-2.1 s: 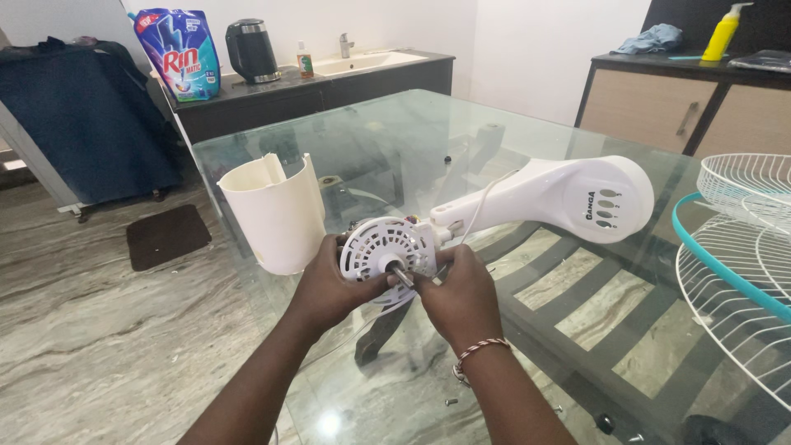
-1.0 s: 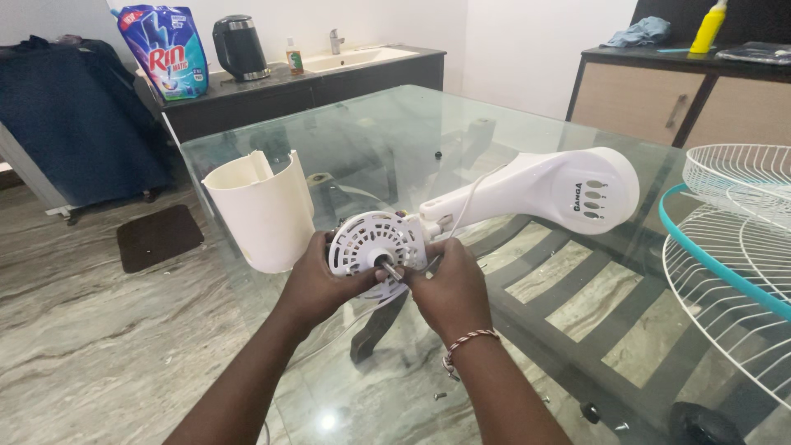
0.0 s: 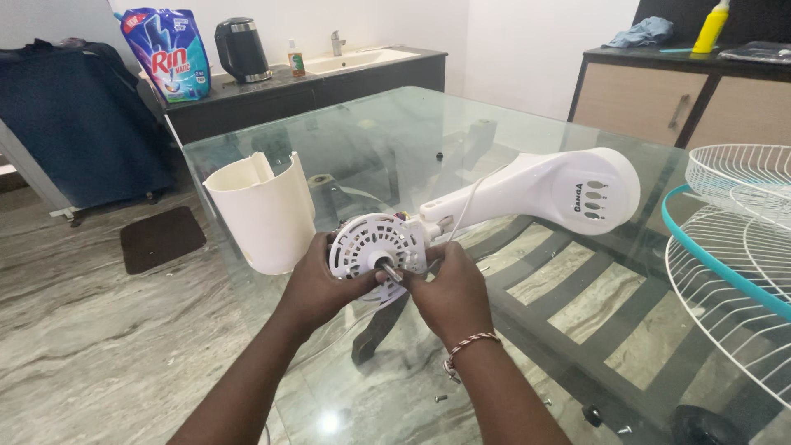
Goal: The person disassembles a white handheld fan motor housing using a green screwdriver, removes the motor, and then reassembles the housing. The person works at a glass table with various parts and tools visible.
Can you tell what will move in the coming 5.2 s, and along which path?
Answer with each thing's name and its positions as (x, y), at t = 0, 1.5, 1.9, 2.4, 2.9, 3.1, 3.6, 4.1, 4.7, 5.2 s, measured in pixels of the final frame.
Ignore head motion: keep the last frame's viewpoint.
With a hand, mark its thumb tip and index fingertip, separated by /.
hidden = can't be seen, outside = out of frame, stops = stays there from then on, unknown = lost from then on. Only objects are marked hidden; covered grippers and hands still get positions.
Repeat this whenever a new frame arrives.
right hand: (391, 275)/(433, 262) (410, 254)/(427, 251) (410, 255)/(426, 252) (412, 258)/(428, 254) (412, 256)/(429, 252) (411, 256)/(426, 253) (413, 255)/(429, 252) (411, 255)/(431, 250) (465, 248)/(470, 239) (406, 255)/(426, 238)

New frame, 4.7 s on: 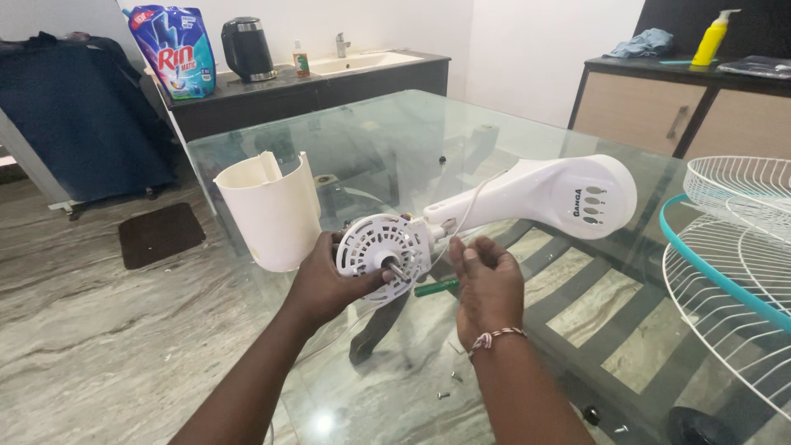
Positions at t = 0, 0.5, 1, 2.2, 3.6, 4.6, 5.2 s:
right hand: (469, 248)/(474, 239) (412, 253)/(432, 236) (411, 253)/(416, 226) (405, 255)/(410, 248) (402, 262)/(408, 254) (391, 274)/(406, 250) (392, 267)/(407, 255)

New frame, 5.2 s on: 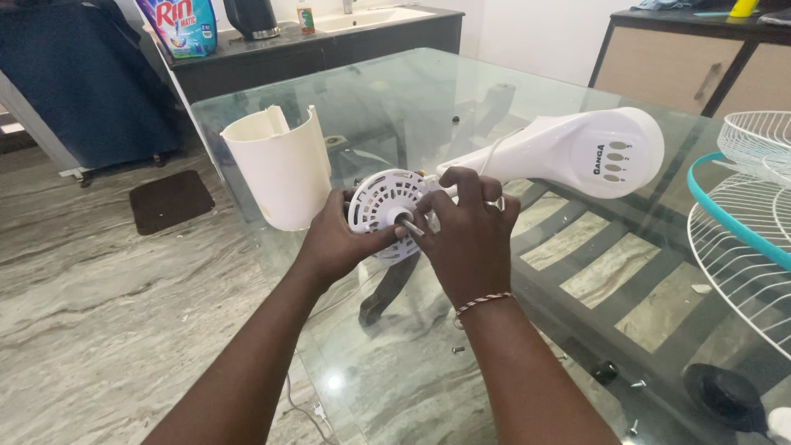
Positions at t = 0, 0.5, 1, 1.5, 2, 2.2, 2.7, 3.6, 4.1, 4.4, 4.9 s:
green screwdriver: hidden (463, 243) (453, 237) (482, 251) (507, 235) (478, 235) (457, 237) (453, 231) (452, 224) (451, 225) (441, 222)
right hand: (409, 225)/(424, 212) (476, 243)/(474, 225) (458, 245)/(464, 232) (469, 250)/(491, 230) (502, 243)/(507, 227) (480, 245)/(486, 233) (457, 248)/(461, 225) (455, 239)/(458, 228) (452, 228)/(463, 225) (447, 226)/(464, 223) (450, 217)/(462, 225)

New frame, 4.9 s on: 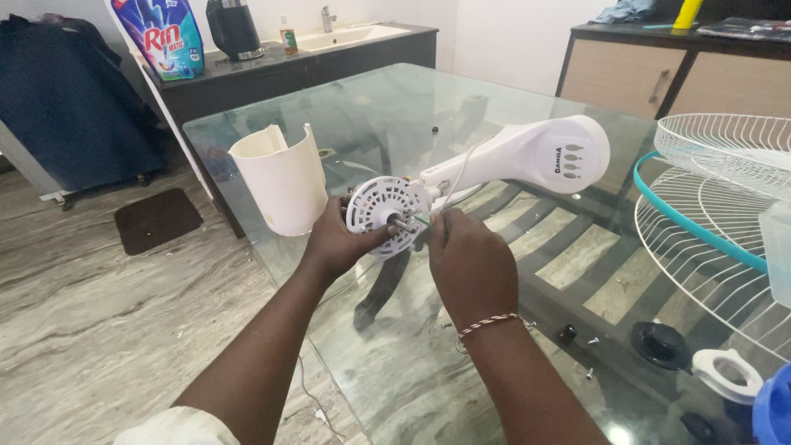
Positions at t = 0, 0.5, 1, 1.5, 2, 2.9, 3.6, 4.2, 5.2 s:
green screwdriver: (428, 222) (438, 226) (433, 225) (436, 226) (431, 223) (430, 227) (429, 230) (430, 226) (455, 236)
right hand: (435, 218)/(446, 225) (435, 226)/(455, 226) (435, 223)/(455, 223) (442, 219)/(459, 224) (439, 215)/(453, 234) (438, 216)/(453, 250) (440, 217)/(445, 252) (439, 218)/(439, 246) (469, 243)/(459, 232)

